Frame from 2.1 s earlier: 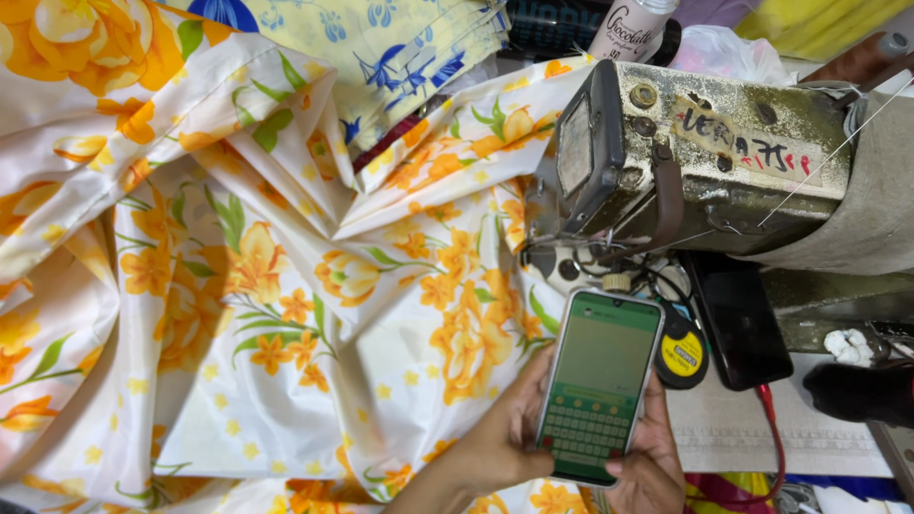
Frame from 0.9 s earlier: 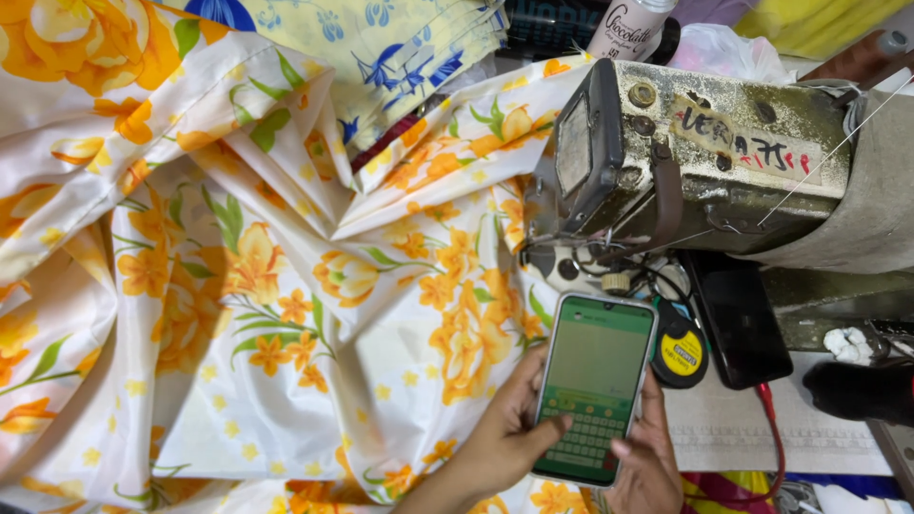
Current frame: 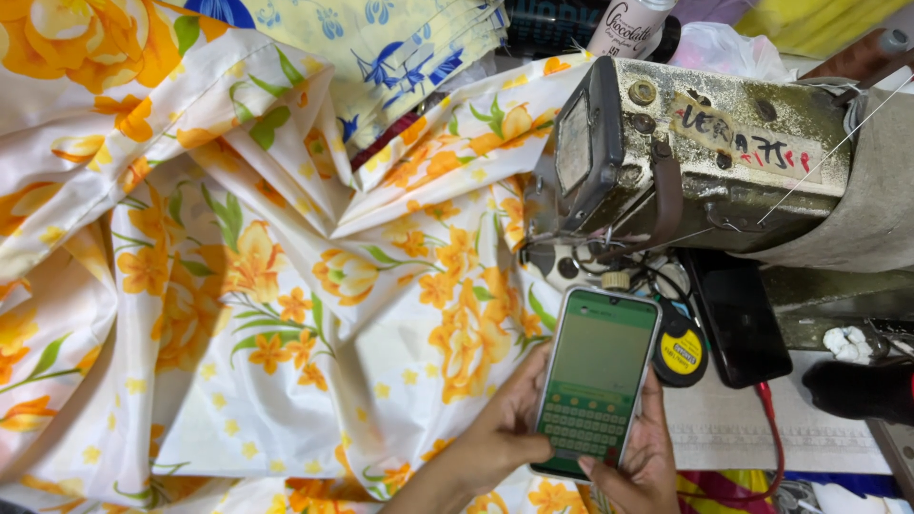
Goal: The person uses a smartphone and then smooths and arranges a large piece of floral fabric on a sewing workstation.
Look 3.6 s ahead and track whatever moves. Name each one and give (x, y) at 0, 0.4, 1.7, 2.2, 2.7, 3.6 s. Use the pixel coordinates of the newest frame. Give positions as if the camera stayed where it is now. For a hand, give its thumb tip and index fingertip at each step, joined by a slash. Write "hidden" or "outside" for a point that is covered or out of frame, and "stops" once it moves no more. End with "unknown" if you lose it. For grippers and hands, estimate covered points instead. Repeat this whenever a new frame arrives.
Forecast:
smartphone with green screen: (594, 383) (594, 384) (597, 391) (592, 390) (593, 388) (642, 400)
left hand: (565, 451)/(582, 342) (563, 447)/(584, 350) (564, 446)/(583, 364) (589, 442)/(579, 357) (591, 439)/(577, 352) (594, 445)/(593, 361)
right hand: (581, 457)/(642, 355) (605, 456)/(636, 353) (646, 428)/(633, 362) (579, 452)/(626, 361) (581, 448)/(626, 362) (684, 427)/(679, 372)

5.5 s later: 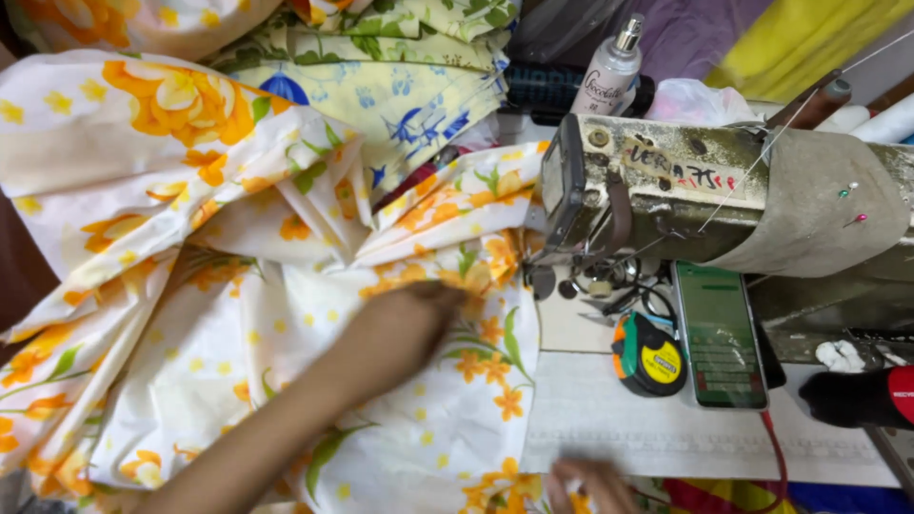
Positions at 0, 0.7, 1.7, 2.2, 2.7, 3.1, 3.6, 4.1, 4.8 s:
white fabric with orange flowers: (278, 293) (277, 312) (282, 320) (283, 315) (291, 306) (289, 305) (290, 301) (291, 298) (293, 290)
left hand: (432, 314)/(437, 309) (480, 247)/(478, 214) (505, 388)/(537, 348) (502, 395)/(530, 336) (500, 387)/(522, 316) (502, 377)/(520, 312) (507, 356)/(511, 291) (512, 328)/(511, 252) (502, 276)/(521, 236)

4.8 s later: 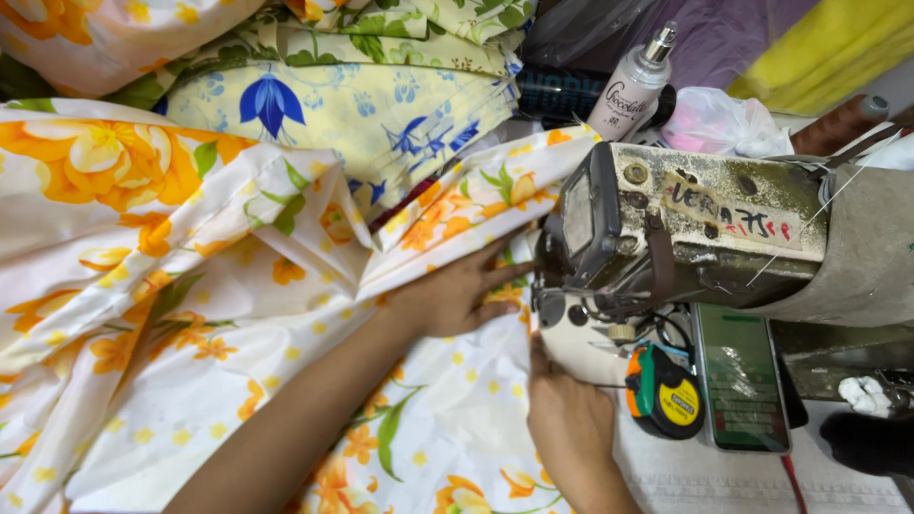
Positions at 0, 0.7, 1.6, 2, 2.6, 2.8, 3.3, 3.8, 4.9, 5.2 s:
white fabric with orange flowers: (286, 321) (272, 341) (280, 358) (274, 351) (266, 335) (266, 332) (271, 329) (277, 331) stops
left hand: (517, 307)/(538, 262) (466, 333)/(480, 287) outside (523, 416)/(556, 400) (513, 374)/(523, 344) (508, 361)/(545, 337) (501, 360)/(530, 333) (513, 362)/(531, 337) (509, 314)/(526, 273) (513, 312)/(527, 268)
right hand: (552, 389)/(540, 334) (525, 373)/(526, 335) unknown

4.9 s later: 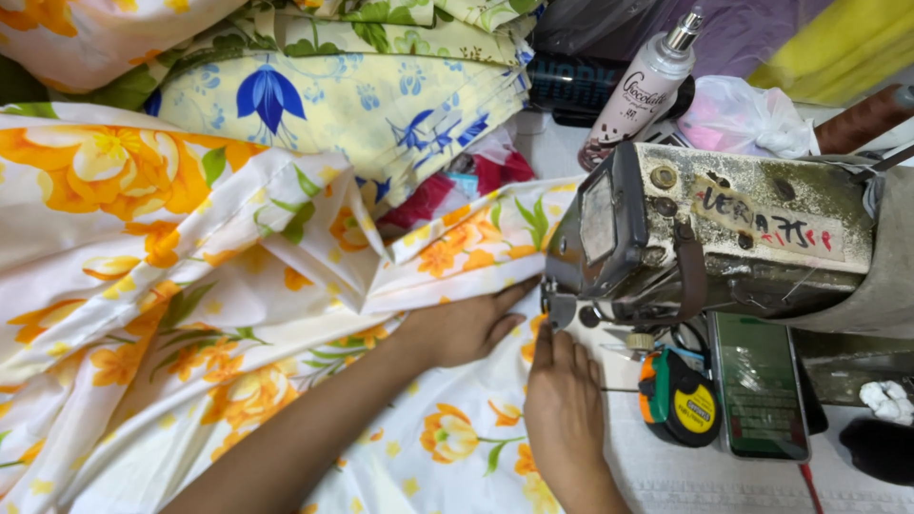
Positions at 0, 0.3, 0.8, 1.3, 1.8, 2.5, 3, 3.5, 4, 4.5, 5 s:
left hand: (520, 320)/(537, 276) (524, 318)/(538, 271) (521, 416)/(558, 369) (522, 407)/(585, 378) (535, 399)/(552, 351) (529, 376)/(544, 344) (524, 344)/(528, 325) (519, 303)/(536, 257) (484, 438)/(492, 360) (547, 408)/(580, 376) (532, 417)/(559, 370)
right hand: (546, 364)/(547, 321) (534, 374)/(555, 326) (545, 442)/(568, 394) (561, 458)/(555, 405) (544, 448)/(552, 404) (547, 436)/(550, 380) (561, 411)/(554, 354) (558, 379)/(553, 327) (532, 428)/(571, 369) (542, 466)/(576, 405) (530, 455)/(554, 440)

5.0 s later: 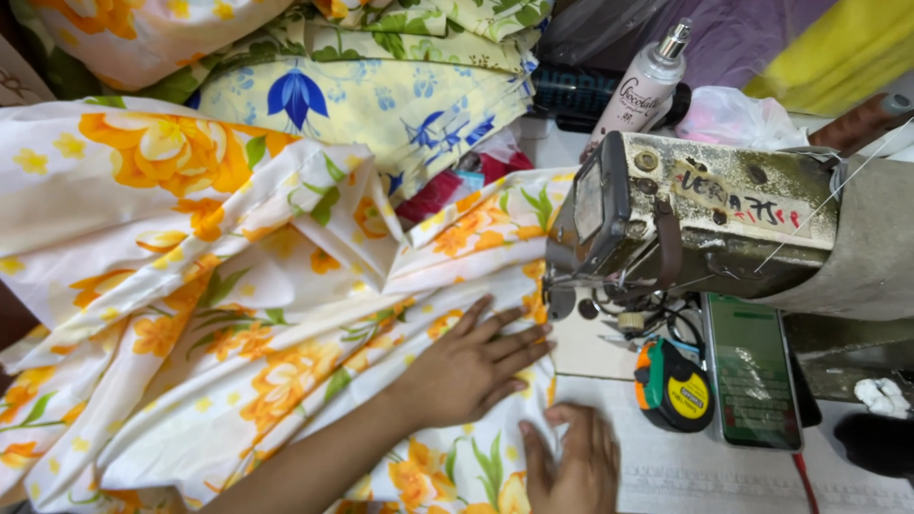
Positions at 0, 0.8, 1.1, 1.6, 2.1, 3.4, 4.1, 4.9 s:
left hand: (527, 386)/(554, 343) (520, 389)/(539, 379) (529, 394)/(559, 372) (530, 391)/(568, 366) (536, 396)/(553, 343) (533, 323)/(534, 288) (521, 278)/(532, 254) (389, 376)/(410, 276)
right hand: (527, 427)/(550, 415) (535, 443)/(566, 399) (538, 454)/(573, 416) (534, 457)/(564, 429) (536, 453)/(552, 428) (550, 406)/(551, 362) (544, 348)/(546, 318) (509, 406)/(533, 358)

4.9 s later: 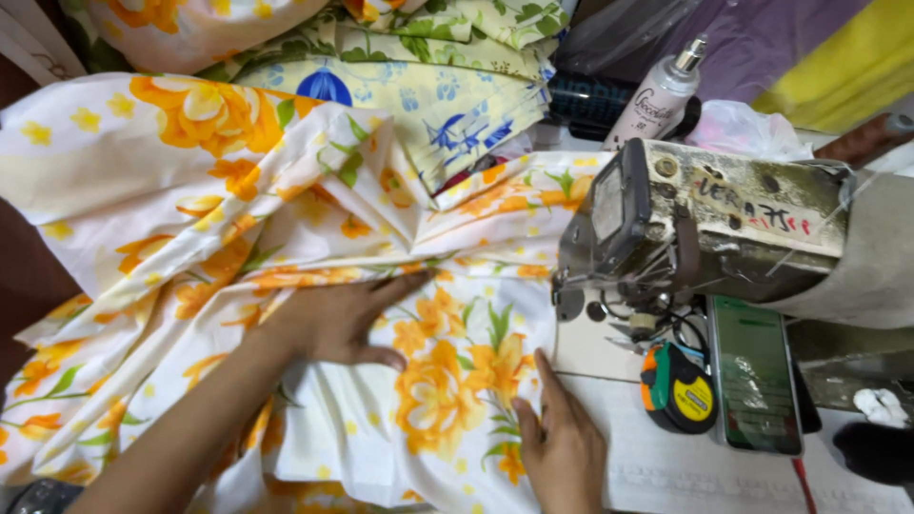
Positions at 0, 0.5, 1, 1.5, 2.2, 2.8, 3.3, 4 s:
white fabric with orange flowers: (317, 290) (327, 298) (328, 301) (328, 300) (328, 300) (327, 294) (325, 291) (331, 302)
left hand: (404, 367)/(426, 271) (550, 371)/(571, 341) (544, 401)/(564, 331) (543, 391)/(557, 331) (541, 358)/(550, 323) (538, 311)/(535, 258) (540, 298)/(539, 232) (567, 391)/(583, 342)
right hand: (518, 401)/(542, 356) (549, 443)/(577, 400) (544, 441)/(557, 408) (537, 436)/(551, 393) (550, 393)/(552, 353) (557, 354)/(558, 318) (549, 344)/(563, 314) unknown

